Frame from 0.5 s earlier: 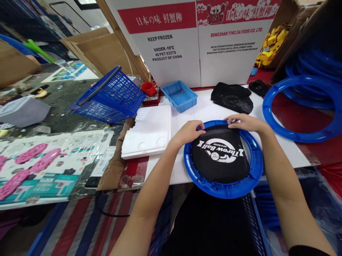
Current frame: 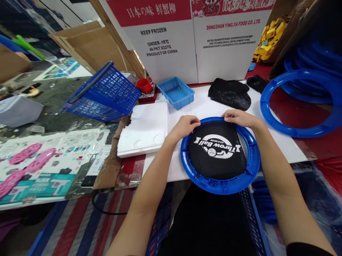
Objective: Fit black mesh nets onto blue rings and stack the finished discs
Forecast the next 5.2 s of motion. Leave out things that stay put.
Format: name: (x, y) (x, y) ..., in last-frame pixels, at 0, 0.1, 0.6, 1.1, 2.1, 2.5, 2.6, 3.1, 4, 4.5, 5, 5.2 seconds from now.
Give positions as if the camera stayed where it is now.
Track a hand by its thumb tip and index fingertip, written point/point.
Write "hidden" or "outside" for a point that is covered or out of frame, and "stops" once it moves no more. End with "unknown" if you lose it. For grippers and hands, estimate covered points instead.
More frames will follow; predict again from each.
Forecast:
left hand: (199, 124)/(201, 126) (199, 124)/(201, 125) (199, 124)/(202, 121) (198, 124)/(203, 123) (209, 135)/(207, 129) (205, 128)/(204, 128) (204, 127)/(203, 127) (204, 123)/(205, 123) (205, 121)/(203, 121) (205, 121)/(203, 121) (204, 122)/(204, 122) (206, 121)/(207, 122)
right hand: (224, 120)/(224, 121) (224, 120)/(223, 121) (223, 120)/(225, 122) (224, 120)/(224, 121) (218, 131)/(211, 127) (215, 125)/(214, 126) (215, 125)/(215, 125) (216, 120)/(215, 122) (216, 121)/(214, 122) stops

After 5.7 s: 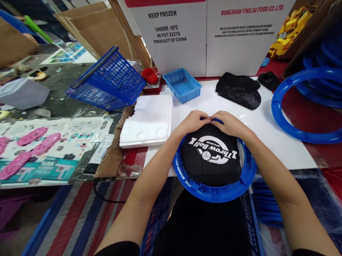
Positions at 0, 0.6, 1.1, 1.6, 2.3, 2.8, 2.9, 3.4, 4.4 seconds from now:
blue plastic ring: (215, 160) (214, 159) (214, 159) (215, 160) (225, 140) (223, 155) stops
black mesh net with Throw Ball logo: (212, 153) (211, 153) (211, 152) (211, 153) (224, 138) (222, 152) stops
left hand: (210, 121)/(211, 123) (210, 119)/(211, 122) (210, 119)/(210, 120) (211, 124)/(212, 124) (202, 121)/(192, 124) (212, 126)/(205, 123) (211, 127)/(205, 124) (215, 137)/(207, 132) (211, 129)/(212, 125)
right hand: (212, 122)/(209, 122) (212, 120)/(212, 123) (214, 120)/(213, 122) (215, 124)/(214, 124) (229, 121)/(233, 121) (225, 134)/(229, 130) (221, 134)/(225, 131) (230, 137)/(234, 132) (235, 128)/(238, 128)

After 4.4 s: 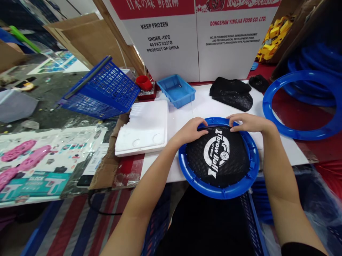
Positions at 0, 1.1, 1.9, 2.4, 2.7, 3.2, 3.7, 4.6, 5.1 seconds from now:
left hand: (207, 132)/(208, 129) (204, 131)/(206, 130) (200, 127)/(202, 126) (199, 127)/(202, 128) (202, 127)/(206, 127) (210, 130)/(211, 129) (206, 123)/(207, 122) (205, 123)/(207, 124) (212, 125)/(212, 126)
right hand: (230, 131)/(233, 129) (231, 125)/(233, 125) (232, 123)/(231, 125) (231, 123)/(231, 125) (229, 121)/(227, 123) (222, 130)/(220, 129) (223, 120)/(222, 122) (223, 121)/(222, 123) (215, 124)/(215, 126)

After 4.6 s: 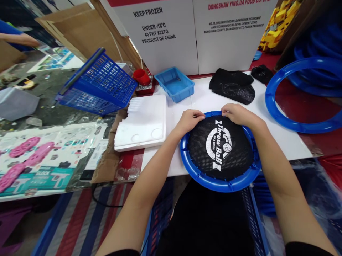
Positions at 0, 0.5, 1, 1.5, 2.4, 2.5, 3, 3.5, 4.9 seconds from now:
blue plastic ring: (221, 151) (220, 152) (218, 153) (218, 152) (219, 142) (220, 136) (218, 139) (212, 153) (211, 151)
black mesh net with Throw Ball logo: (220, 147) (219, 149) (218, 148) (218, 148) (218, 138) (220, 133) (218, 137) (211, 148) (210, 145)
left hand: (204, 117)/(206, 118) (211, 119)/(212, 120) (208, 116)/(210, 115) (208, 115)/(209, 115) (200, 117)/(200, 117) (196, 117)/(194, 120) (207, 121)/(207, 118) (203, 120)/(204, 120) (198, 114)/(199, 114)
right hand: (223, 114)/(222, 117) (215, 118)/(214, 119) (215, 115)/(214, 116) (215, 115)/(214, 116) (233, 105)/(232, 107) (233, 108)/(232, 109) (224, 127)/(221, 115) (219, 120)/(218, 122) (217, 115)/(217, 116)

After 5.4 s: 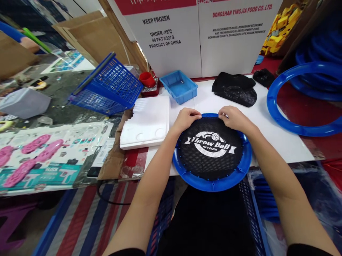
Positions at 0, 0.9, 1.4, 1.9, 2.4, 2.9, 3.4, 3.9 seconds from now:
left hand: (202, 116)/(202, 116) (201, 118)/(201, 119) (200, 118)/(201, 119) (203, 131)/(202, 126) (197, 120)/(196, 122) (197, 118)/(197, 121) stops
right hand: (220, 116)/(219, 119) (219, 117)/(217, 119) (218, 117)/(217, 119) (218, 117)/(217, 120) (218, 117)/(217, 119) (219, 118)/(218, 119) (217, 117)/(214, 118) (212, 120)/(210, 121)

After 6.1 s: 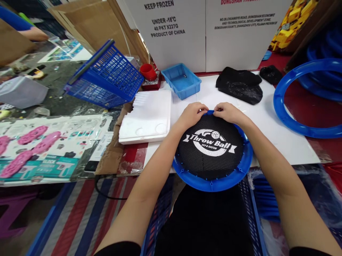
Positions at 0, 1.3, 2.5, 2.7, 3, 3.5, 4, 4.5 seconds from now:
left hand: (206, 111)/(210, 112) (209, 116)/(212, 118) (211, 118)/(213, 118) (211, 119)/(212, 118) (211, 119)/(211, 118) (211, 115)/(211, 116) (210, 113)/(210, 116) (211, 119)/(213, 118)

